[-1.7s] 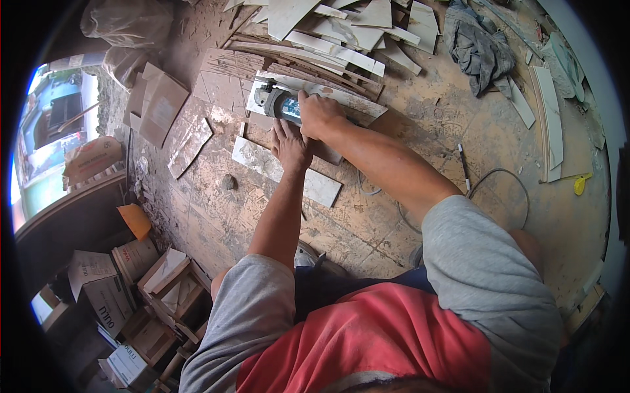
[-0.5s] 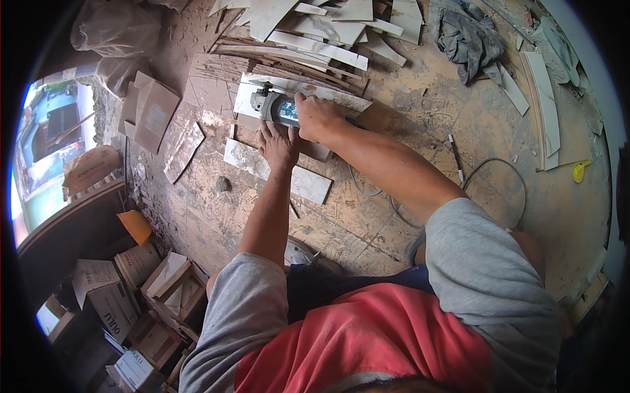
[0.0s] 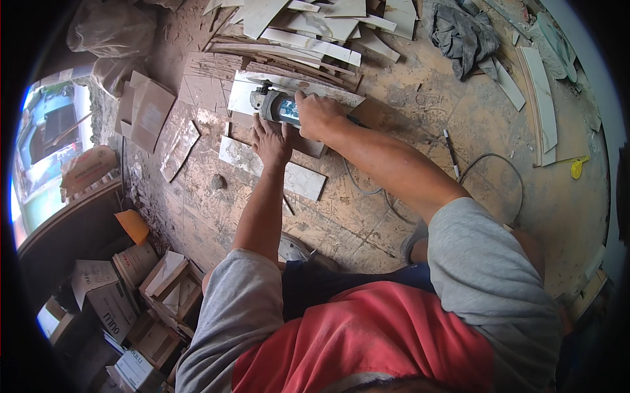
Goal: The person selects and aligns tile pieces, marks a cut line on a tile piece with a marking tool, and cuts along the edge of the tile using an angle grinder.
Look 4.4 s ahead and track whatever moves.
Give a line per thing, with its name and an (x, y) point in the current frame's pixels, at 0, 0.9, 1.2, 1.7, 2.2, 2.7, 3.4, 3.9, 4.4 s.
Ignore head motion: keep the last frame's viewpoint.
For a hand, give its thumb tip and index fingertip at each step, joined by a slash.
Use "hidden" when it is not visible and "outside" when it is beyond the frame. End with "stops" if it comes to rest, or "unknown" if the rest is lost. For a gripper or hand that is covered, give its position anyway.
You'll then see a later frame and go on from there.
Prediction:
blue and grey corded angle grinder: (285, 108) (297, 112) (303, 114) (309, 116) (316, 118) (325, 121) (339, 125) (348, 128) (357, 131)
right hand: (310, 124)/(306, 101) (322, 126)/(317, 104) (328, 129)/(323, 105) (335, 130)/(329, 107) (342, 132)/(335, 109) (353, 138)/(346, 112) (368, 143)/(361, 119) (376, 148)/(370, 120) (382, 153)/(376, 118)

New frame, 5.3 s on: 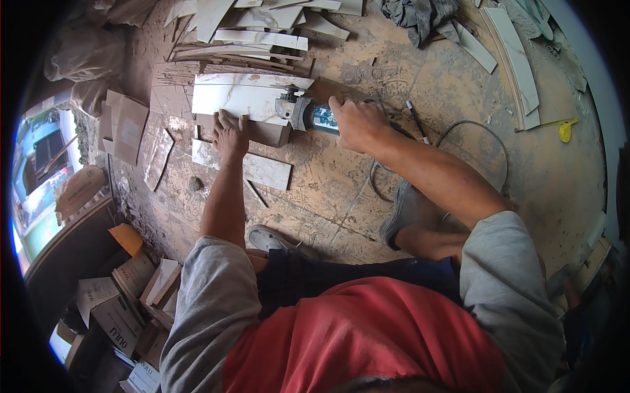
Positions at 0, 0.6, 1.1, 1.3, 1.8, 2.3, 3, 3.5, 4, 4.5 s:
blue and grey corded angle grinder: (319, 117) (283, 80) (201, 100) (198, 100) (199, 100) (199, 101) (199, 100) (201, 100) (205, 100) (209, 100)
right hand: (349, 132)/(338, 100) (307, 105)/(309, 75) (221, 109)/(217, 87) (216, 108)/(214, 89) (218, 110)/(213, 88) (217, 110)/(215, 89) (217, 110)/(215, 89) (218, 110)/(216, 89) (220, 111)/(220, 89) (225, 111)/(224, 90)

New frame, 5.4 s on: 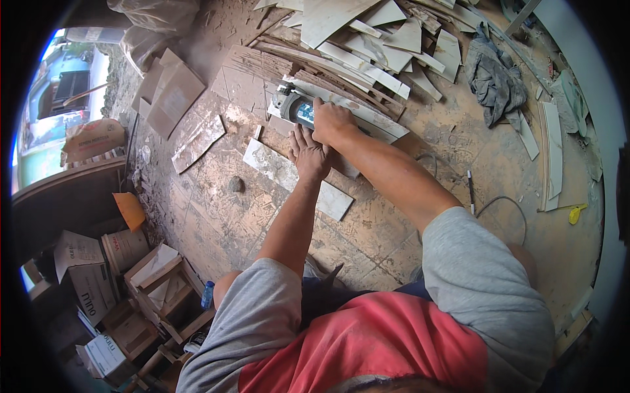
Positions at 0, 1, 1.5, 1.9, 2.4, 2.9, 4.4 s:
blue and grey corded angle grinder: (303, 111) (316, 117) (325, 121) (331, 123) (339, 128) (348, 133) (380, 149)
right hand: (319, 128)/(323, 106) (333, 139)/(336, 111) (342, 142)/(345, 116) (350, 144)/(351, 119) (361, 146)/(359, 123) (369, 150)/(368, 128) (398, 173)/(400, 144)

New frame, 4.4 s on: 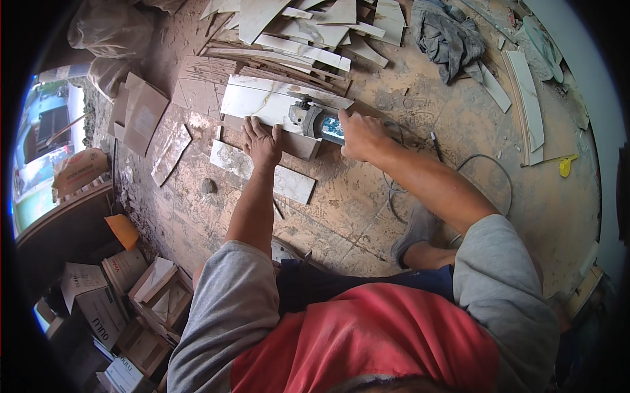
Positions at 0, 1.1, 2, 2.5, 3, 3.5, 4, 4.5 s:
blue and grey corded angle grinder: (329, 126) (352, 135) (419, 104) (389, 92) (406, 103) (407, 116) (440, 92) (468, 61)
right hand: (351, 146)/(349, 116) (374, 152)/(370, 124) (422, 137)/(431, 101) (382, 119)/(401, 93) (413, 124)/(388, 93) (404, 106)/(401, 104) (441, 84)/(439, 74) (462, 47)/(480, 42)

